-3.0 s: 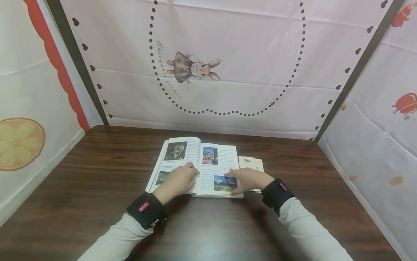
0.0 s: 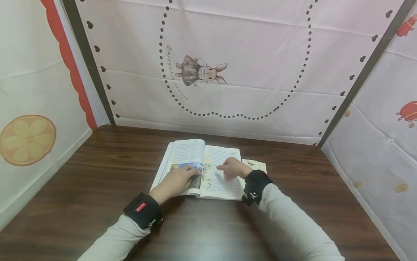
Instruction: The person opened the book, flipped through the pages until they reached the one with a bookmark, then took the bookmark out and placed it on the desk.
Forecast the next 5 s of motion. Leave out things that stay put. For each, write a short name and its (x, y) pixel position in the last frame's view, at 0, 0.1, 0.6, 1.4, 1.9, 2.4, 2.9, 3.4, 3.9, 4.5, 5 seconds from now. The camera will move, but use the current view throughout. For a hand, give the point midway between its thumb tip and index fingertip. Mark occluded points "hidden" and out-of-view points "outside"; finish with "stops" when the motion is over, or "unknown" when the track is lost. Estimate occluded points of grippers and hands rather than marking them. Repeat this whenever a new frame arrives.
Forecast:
cream bookmark with plant drawing: (207, 172) (207, 172) (206, 170) (255, 172) (274, 178) (275, 178) (275, 179) (274, 175) stops
right hand: (211, 169) (210, 167) (198, 170) (248, 172) (265, 178) (267, 179) (266, 175) (224, 180) (220, 186) (226, 187) (220, 170)

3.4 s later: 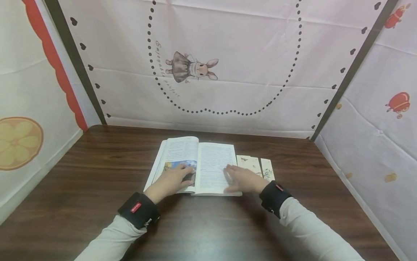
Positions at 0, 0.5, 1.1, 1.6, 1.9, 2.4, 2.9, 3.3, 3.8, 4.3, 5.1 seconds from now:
left hand: (185, 175) (186, 176) (188, 176) (194, 176) (194, 177) (179, 166) (162, 155) (185, 173) (187, 177) (194, 181) (187, 167)
right hand: (217, 177) (214, 183) (220, 184) (213, 168) (207, 162) (214, 166) (219, 184) (220, 182) (222, 181) (219, 171) (213, 156)

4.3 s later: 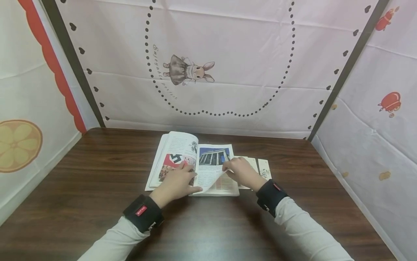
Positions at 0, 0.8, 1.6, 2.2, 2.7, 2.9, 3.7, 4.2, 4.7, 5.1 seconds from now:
left hand: (192, 182) (185, 168) (178, 166) (184, 177) (189, 182) (191, 184) (187, 171) (173, 154) (183, 175) (185, 176)
right hand: (216, 171) (210, 157) (215, 185) (219, 184) (221, 175) (217, 168) (213, 168) (216, 184) stops

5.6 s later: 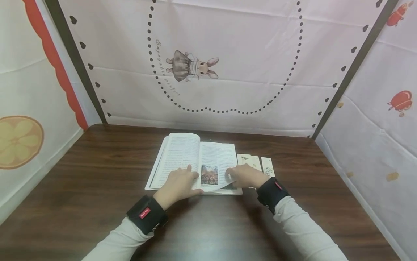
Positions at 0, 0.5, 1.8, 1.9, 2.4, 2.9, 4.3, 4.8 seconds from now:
left hand: (193, 183) (199, 182) (171, 156) (173, 159) (184, 181) (184, 185) (192, 175) (173, 164)
right hand: (221, 179) (215, 165) (219, 185) (220, 185) (220, 185) (221, 183) (209, 158) (221, 174)

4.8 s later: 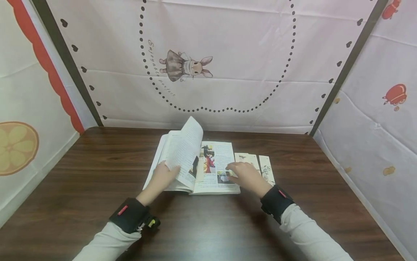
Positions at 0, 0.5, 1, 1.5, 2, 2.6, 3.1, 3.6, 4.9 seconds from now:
cream bookmark with brown picture: (201, 163) (201, 163) (201, 163) (201, 163) (199, 164) (203, 163) (244, 163) (259, 168) (259, 169)
left hand: (169, 164) (162, 160) (181, 177) (181, 179) (184, 183) stops
right hand: (217, 173) (217, 182) (217, 181) (207, 178) (194, 166) (198, 163) (238, 163) (253, 169) (216, 180)

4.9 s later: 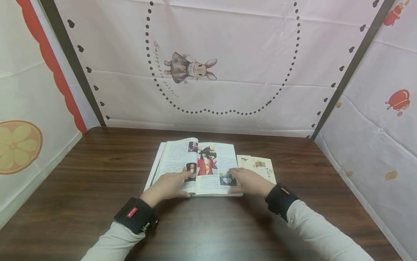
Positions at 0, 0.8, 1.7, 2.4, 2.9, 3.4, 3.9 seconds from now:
left hand: (185, 184) (193, 183) (200, 182) (195, 179) (189, 173) (166, 167) (169, 163)
right hand: (219, 182) (221, 188) (221, 173) (224, 179) (224, 187) stops

